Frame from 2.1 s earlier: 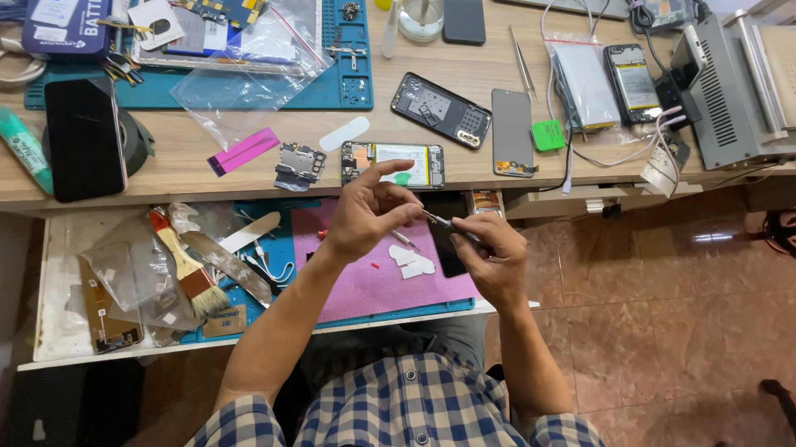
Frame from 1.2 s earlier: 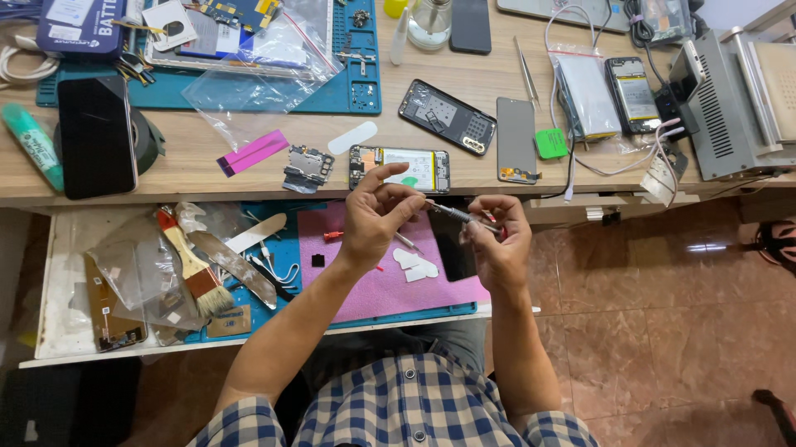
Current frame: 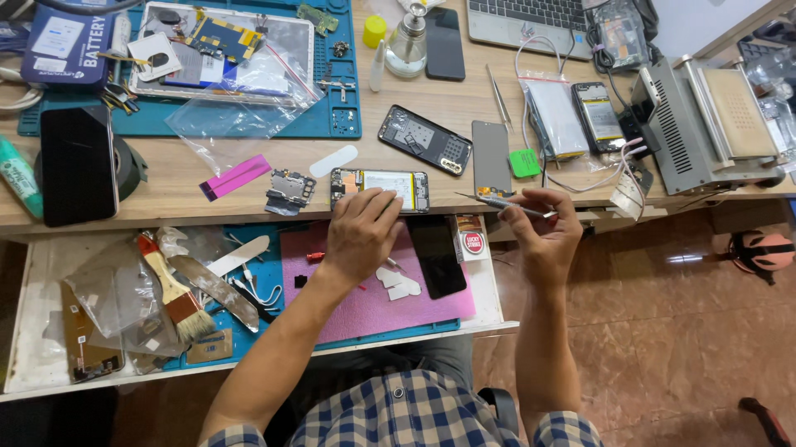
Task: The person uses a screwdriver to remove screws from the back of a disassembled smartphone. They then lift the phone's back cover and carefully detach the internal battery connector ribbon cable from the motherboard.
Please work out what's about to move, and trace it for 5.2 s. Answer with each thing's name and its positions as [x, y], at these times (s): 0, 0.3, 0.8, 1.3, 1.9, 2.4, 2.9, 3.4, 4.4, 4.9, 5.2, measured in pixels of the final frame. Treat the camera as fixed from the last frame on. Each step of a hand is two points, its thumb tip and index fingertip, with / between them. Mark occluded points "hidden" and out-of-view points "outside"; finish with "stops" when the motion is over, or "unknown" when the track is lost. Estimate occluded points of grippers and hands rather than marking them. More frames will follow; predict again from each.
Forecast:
silver precision screwdriver: [502, 205] [473, 202] [449, 199] [442, 196] [431, 180] stops
right hand: [507, 208]/[526, 192] [472, 206]/[483, 185] [444, 204]/[446, 182] [441, 201]/[440, 178] [427, 190]/[437, 179] [427, 189]/[449, 183] stops

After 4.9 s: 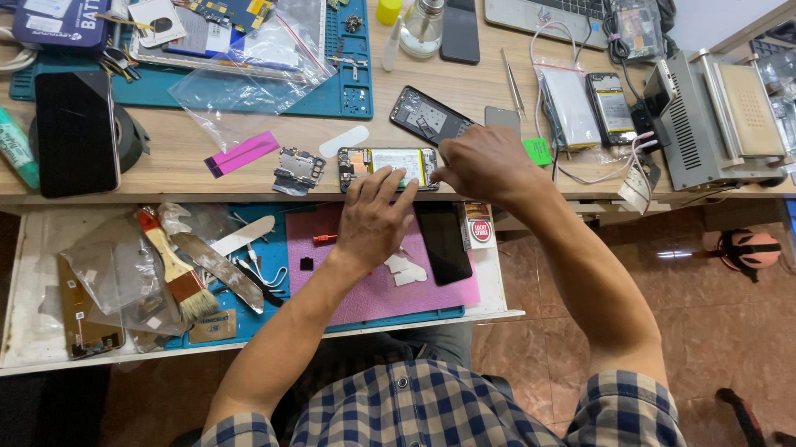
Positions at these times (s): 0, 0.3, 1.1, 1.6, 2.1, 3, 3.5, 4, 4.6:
silver precision screwdriver: [443, 170] [442, 169] [437, 168] [509, 134] [472, 135] [450, 156] [432, 195] stops
left hand: [408, 216]/[416, 182] [407, 216]/[415, 182] [407, 216]/[415, 182] [412, 223]/[425, 189] [412, 224]/[425, 190] [406, 197]/[400, 172] [388, 186]/[395, 185] [393, 189]/[393, 188] [383, 183]/[386, 181]
right hand: [438, 175]/[460, 168] [437, 175]/[460, 167] [434, 173]/[448, 170] [502, 135]/[509, 128] [471, 139]/[469, 129] [457, 156]/[454, 147] [433, 196]/[431, 187] [428, 191]/[426, 185] [433, 194]/[427, 189]

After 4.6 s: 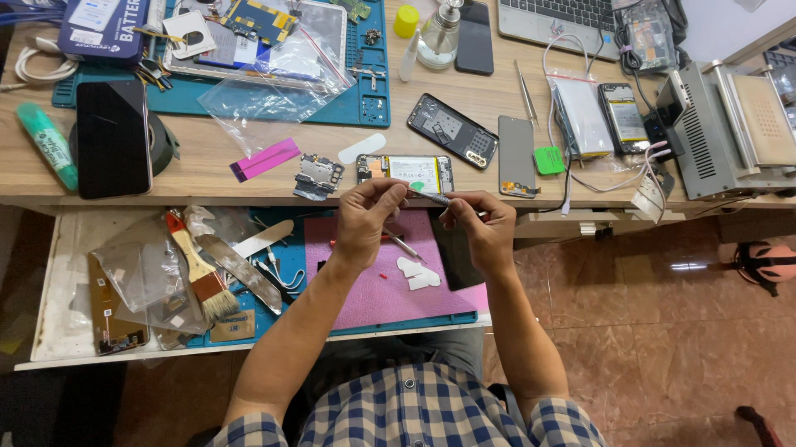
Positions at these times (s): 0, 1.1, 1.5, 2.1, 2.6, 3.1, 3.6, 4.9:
silver precision screwdriver: [445, 201] [465, 224] [469, 227] [471, 230] [478, 224] [488, 175] [481, 174] [476, 170]
left hand: [403, 186]/[405, 185] [426, 211]/[426, 207] [430, 216]/[429, 211] [434, 226]/[434, 221] [438, 224]/[442, 208] [446, 232]/[440, 194] [440, 236]/[436, 200] [437, 240]/[435, 205]
right hand: [452, 198]/[445, 192] [470, 226]/[472, 215] [475, 229]/[476, 221] [476, 236]/[479, 226] [488, 231]/[491, 220] [489, 177]/[489, 169] [481, 176]/[481, 167] [477, 172]/[478, 166]

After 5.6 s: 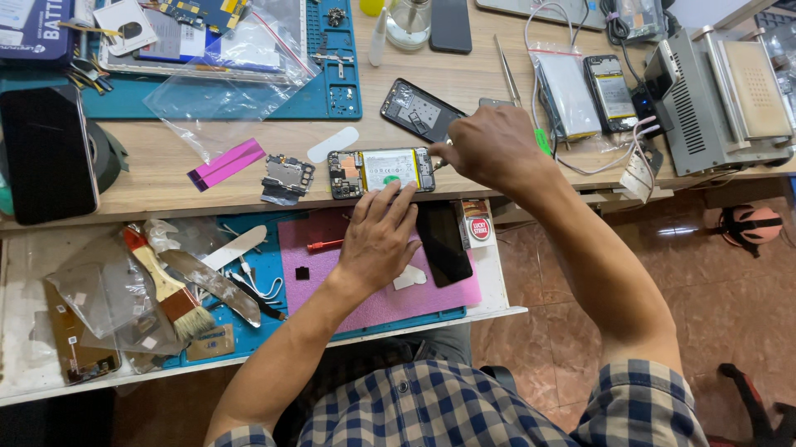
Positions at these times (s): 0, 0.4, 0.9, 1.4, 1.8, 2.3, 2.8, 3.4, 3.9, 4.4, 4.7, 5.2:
silver precision screwdriver: [444, 161] [445, 161] [448, 156] [450, 156] [453, 158] [450, 215] [448, 209] [435, 214] [431, 215] [458, 192] [471, 156] [464, 152]
left hand: [419, 241]/[415, 208] [417, 242]/[415, 208] [417, 242]/[415, 209] [416, 243]/[416, 209] [420, 241]/[419, 206] [412, 223]/[414, 216] [378, 198]/[384, 199] [378, 197]/[384, 198] [380, 197]/[386, 197] [365, 201]/[395, 195] [428, 235]/[415, 192] [422, 240]/[412, 194]
right hand: [438, 147]/[471, 157] [442, 148]/[468, 152] [446, 162]/[453, 143] [448, 168]/[450, 140] [453, 163]/[460, 150] [449, 223]/[449, 209] [452, 216]/[452, 205] [434, 217]/[435, 208] [432, 220]/[432, 214] [463, 201]/[464, 187] [470, 158]/[470, 149] [463, 155]/[460, 147]

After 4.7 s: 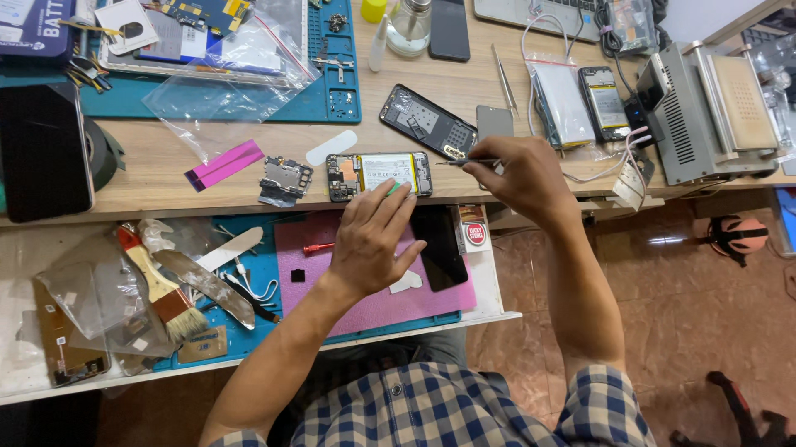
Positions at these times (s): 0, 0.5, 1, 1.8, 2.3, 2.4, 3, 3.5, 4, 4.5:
silver precision screwdriver: [470, 161] [463, 157] [468, 163] [460, 161] [456, 161] [453, 154] stops
right hand: [469, 164]/[469, 155] [462, 160]/[459, 152] [469, 167]/[469, 159] [460, 166]/[462, 159] [454, 166]/[456, 159] [445, 160]/[457, 157] [437, 159]/[456, 142] [441, 153]/[461, 143] [439, 153]/[468, 148] [443, 157]/[459, 149]

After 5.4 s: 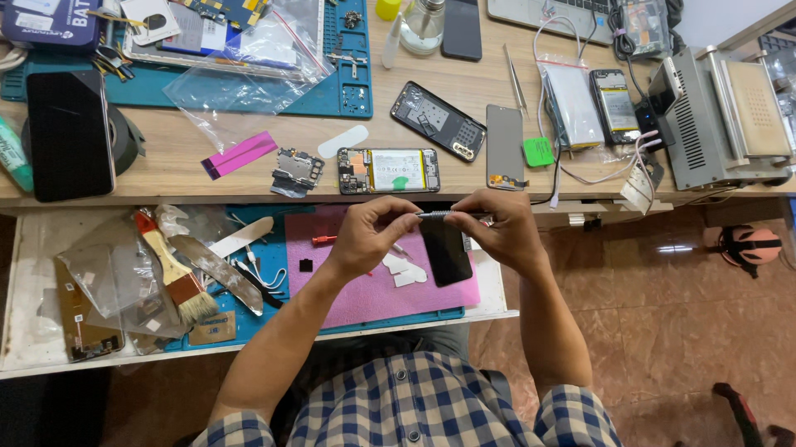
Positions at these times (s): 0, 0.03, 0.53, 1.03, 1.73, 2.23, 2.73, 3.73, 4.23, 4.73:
silver precision screwdriver: [450, 216] [450, 216] [448, 217] [445, 225] [445, 231] [441, 233] [448, 223] [442, 222] [447, 218] [482, 175]
left hand: [419, 219]/[422, 213] [418, 219]/[422, 214] [411, 216]/[418, 210] [398, 203]/[403, 207] [409, 214]/[411, 222] [406, 208]/[408, 220] [397, 193]/[399, 206] [396, 193]/[399, 202] [360, 186]/[398, 198] [448, 233]/[438, 187]
right hand: [449, 214]/[449, 208] [448, 215]/[448, 208] [447, 220]/[450, 210] [444, 226]/[448, 218] [442, 234]/[445, 226] [439, 235]/[441, 231] [452, 227]/[456, 221] [443, 226]/[450, 221] [442, 222]/[449, 217] [484, 176]/[487, 171]

